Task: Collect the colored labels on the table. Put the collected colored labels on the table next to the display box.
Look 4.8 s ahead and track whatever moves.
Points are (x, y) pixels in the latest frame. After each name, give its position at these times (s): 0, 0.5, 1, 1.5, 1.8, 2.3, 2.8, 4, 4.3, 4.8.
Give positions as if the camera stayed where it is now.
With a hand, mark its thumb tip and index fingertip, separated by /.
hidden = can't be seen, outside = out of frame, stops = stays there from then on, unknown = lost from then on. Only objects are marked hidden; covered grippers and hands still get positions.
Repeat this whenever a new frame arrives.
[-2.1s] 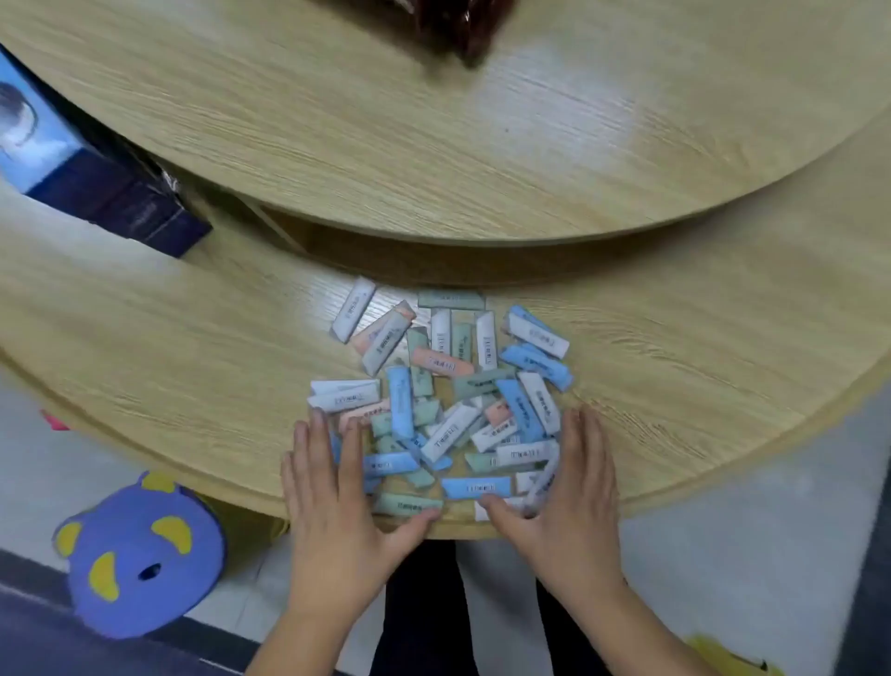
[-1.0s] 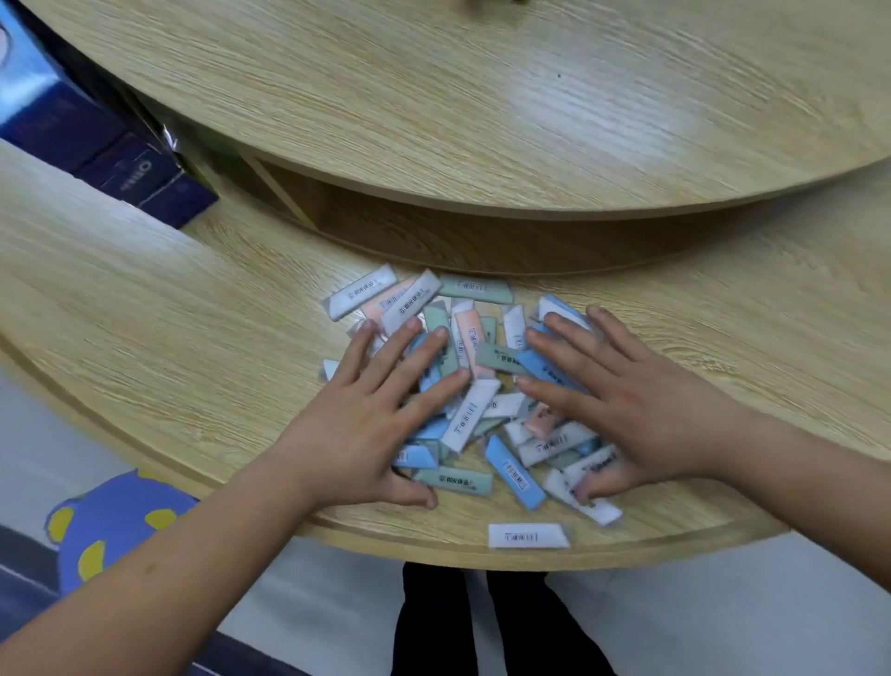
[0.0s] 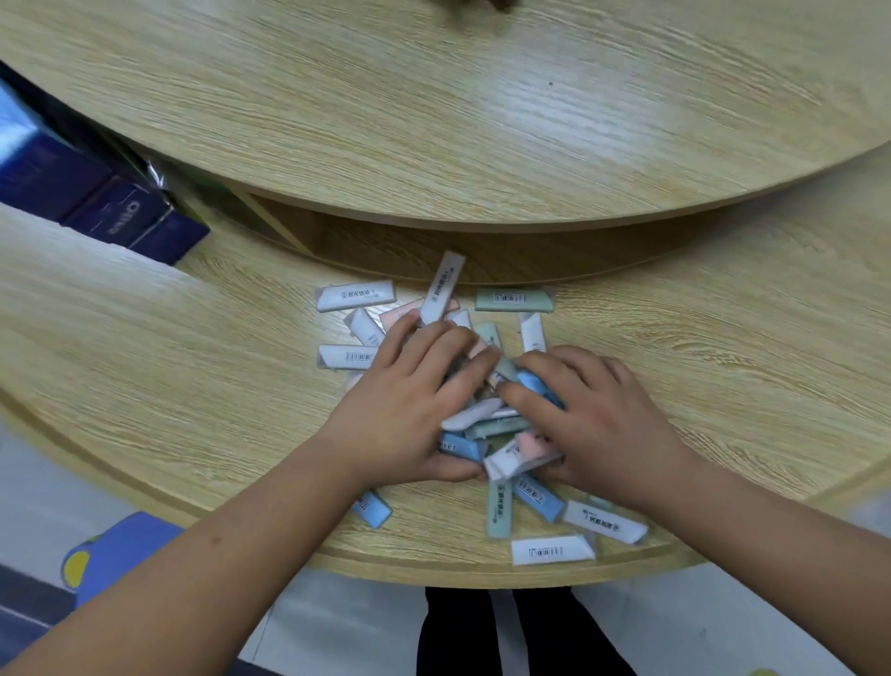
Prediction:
bunch of colored labels: (445, 390) (456, 394) (473, 384) (486, 357) (498, 347) (562, 362) outside outside outside outside
bunch of colored labels: (523, 414) (553, 412) (560, 399) (567, 360) (578, 354) (709, 371) outside outside outside outside
left hand: (485, 464)/(480, 350) (489, 443)/(493, 359) (488, 382)/(491, 354) (512, 366)/(489, 344) (532, 357)/(492, 348) (596, 385)/(581, 373) outside outside outside outside
right hand: (525, 464)/(513, 385) (595, 420)/(540, 376) (588, 388)/(543, 351) (559, 375)/(546, 330) (561, 372)/(559, 323) (654, 395)/(672, 348) outside outside outside outside

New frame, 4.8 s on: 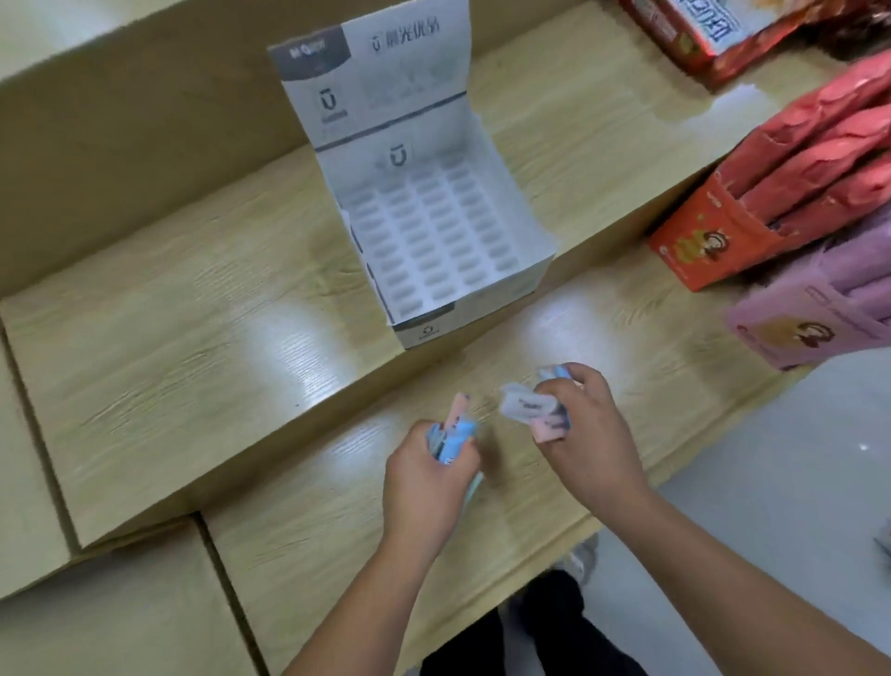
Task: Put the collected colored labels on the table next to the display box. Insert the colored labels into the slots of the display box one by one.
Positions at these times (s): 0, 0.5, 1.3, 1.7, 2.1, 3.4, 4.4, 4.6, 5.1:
bunch of colored labels: (454, 436) (470, 396) (444, 408) (421, 415) (441, 388) stops
bunch of colored labels: (537, 406) (512, 380) (506, 382) (523, 353) stops
green label: hidden hidden hidden (441, 428) (441, 412) (343, 155) hidden hidden (335, 159)
blue label: hidden hidden (433, 410) (409, 398) (406, 409) (351, 189) (341, 159) (345, 166) (350, 187)
left hand: (470, 441)/(454, 456) (469, 405)/(445, 401) (450, 433)/(418, 401) (408, 408)/(398, 400) (410, 417)/(404, 409) (348, 195)/(353, 157) (339, 163)/(323, 120) (322, 177)/(304, 151) (319, 177)/(315, 151)
right hand: (538, 430)/(532, 402) (548, 399)/(523, 375) (517, 439)/(480, 382) (456, 441)/(455, 408) (458, 409)/(457, 400) (359, 139)/(364, 135) (347, 139)/(330, 130) (347, 133)/(335, 132) (394, 180)/(341, 162)

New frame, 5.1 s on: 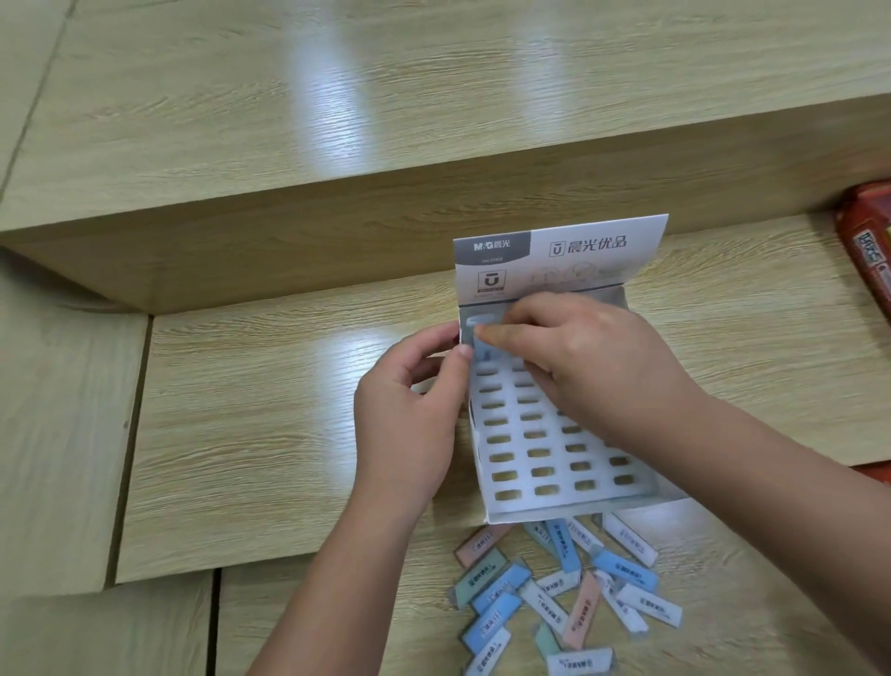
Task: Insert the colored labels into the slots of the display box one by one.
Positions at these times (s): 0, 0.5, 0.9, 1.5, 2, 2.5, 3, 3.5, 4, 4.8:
white label: (544, 606) (544, 606) (542, 599) (570, 618) (635, 502) (510, 352) (491, 357) stops
blue label: (491, 622) (491, 622) (511, 611) (515, 621) (482, 482) (447, 379) (464, 359) (506, 350) (513, 354) (538, 339)
left hand: (461, 346)/(468, 323) (470, 632)/(471, 608) (507, 617)/(494, 587) (523, 650)/(509, 629) (487, 516)/(496, 491) (449, 378)/(455, 371) (458, 357)/(466, 332) (496, 347)/(498, 315) (481, 383)/(470, 331) (523, 364)/(508, 336)
right hand: (530, 359)/(486, 328) (580, 653)/(567, 619) (533, 622)/(547, 591) (551, 634)/(554, 595) (613, 515)/(605, 480) (531, 347)/(520, 318) (512, 368)/(486, 349) (526, 322)/(512, 311) (535, 322)/(522, 316) (544, 334)/(550, 325)

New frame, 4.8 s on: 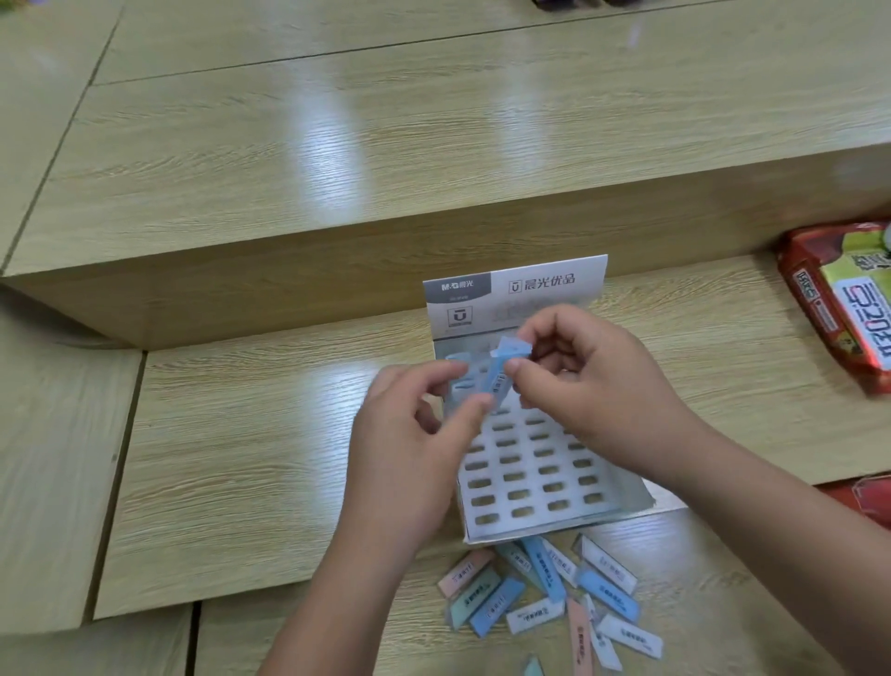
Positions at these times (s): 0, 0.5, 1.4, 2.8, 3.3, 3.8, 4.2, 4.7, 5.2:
blue label: (503, 371) (475, 404) (466, 407) stops
white label: hidden hidden outside (486, 411) (463, 430) (466, 427) stops
white label: hidden hidden outside (414, 434) (408, 441) (454, 415) (488, 409) (472, 451) (474, 446)
left hand: (488, 393)/(475, 369) (443, 394)/(450, 360) outside (431, 433)/(440, 390) (426, 444)/(423, 425) (459, 440)/(430, 326) (468, 436)/(450, 372) (457, 444)/(452, 380) (423, 599)/(416, 563)
right hand: (507, 366)/(511, 358) (481, 403)/(486, 394) outside (491, 404)/(480, 388) (493, 455)/(457, 422) (430, 437)/(419, 397) (486, 413)/(478, 384) (486, 457)/(487, 445) (621, 607)/(595, 587)

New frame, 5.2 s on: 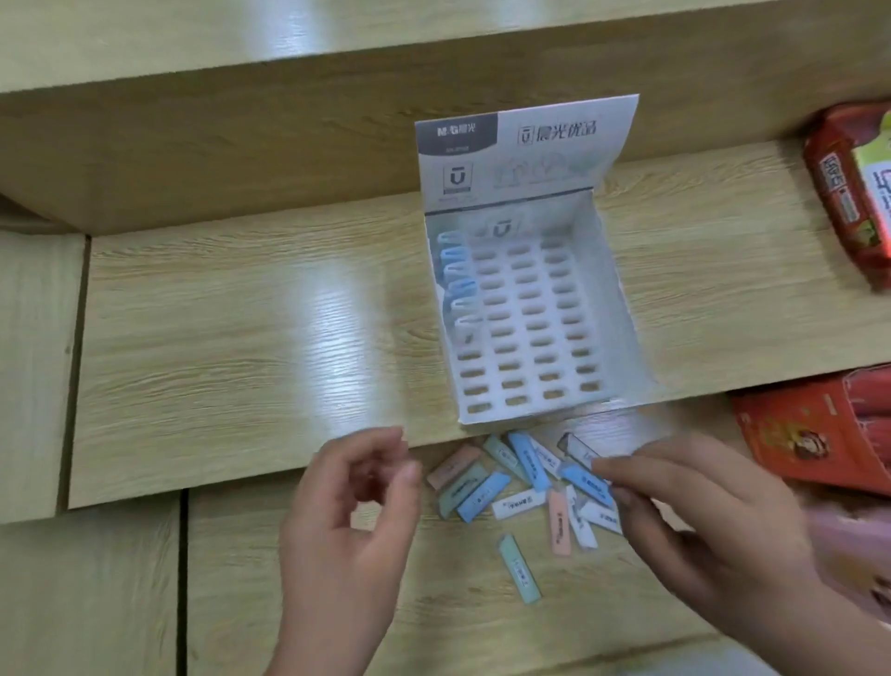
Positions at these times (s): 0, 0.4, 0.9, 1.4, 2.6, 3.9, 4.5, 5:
green label: (518, 567) (518, 563) (527, 546) (616, 470) (493, 307) hidden (474, 342) (474, 342)
blue label: (483, 495) (483, 495) (497, 481) (497, 487) (442, 313) (495, 305) (473, 359) (479, 362)
left hand: (415, 473)/(408, 439) (491, 534)/(477, 505) (499, 496)/(489, 484) (504, 489)/(487, 486) (446, 314)/(454, 300) (476, 324)/(477, 277) (445, 340)/(442, 293) (398, 455)/(405, 440)
right hand: (620, 476)/(593, 460) (510, 600)/(532, 583) (525, 549)/(539, 549) (598, 500)/(588, 425) (490, 315)/(492, 289) (506, 308)/(497, 279) (489, 357)/(485, 347) (546, 436)/(519, 424)

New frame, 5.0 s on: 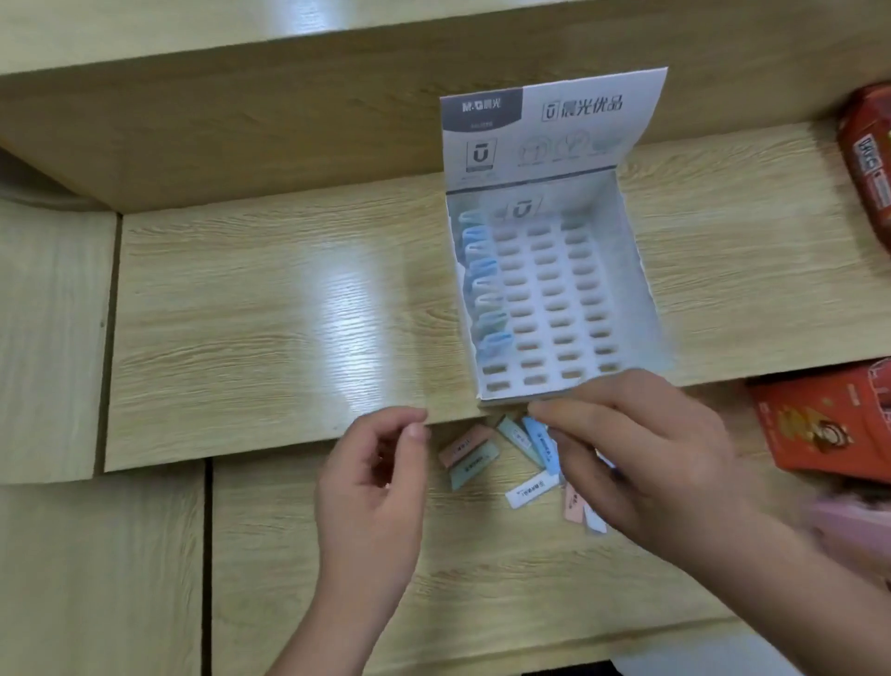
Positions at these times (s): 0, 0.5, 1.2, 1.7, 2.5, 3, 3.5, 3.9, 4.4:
green label: (473, 464) (474, 467) (540, 450) (507, 325) (504, 356) hidden hidden hidden (508, 361)
pink label: (465, 445) (461, 437) (425, 422) (458, 295) (460, 327) (517, 334) (517, 365) (509, 374) (511, 381)
left hand: (417, 430)/(425, 416) (455, 455)/(451, 430) (433, 438)/(427, 435) (466, 318)/(476, 295) (472, 345)/(474, 317) (527, 345)/(538, 328) (484, 329)/(467, 291) (483, 330)/(468, 295) (508, 485)/(508, 475)
right hand: (564, 415)/(538, 402) (482, 477)/(478, 456) (539, 478)/(528, 432) (516, 336)/(512, 305) (516, 354)/(507, 347) (524, 329)/(501, 290) (531, 353)/(518, 343) (535, 407)/(518, 365) (709, 473)/(697, 449)

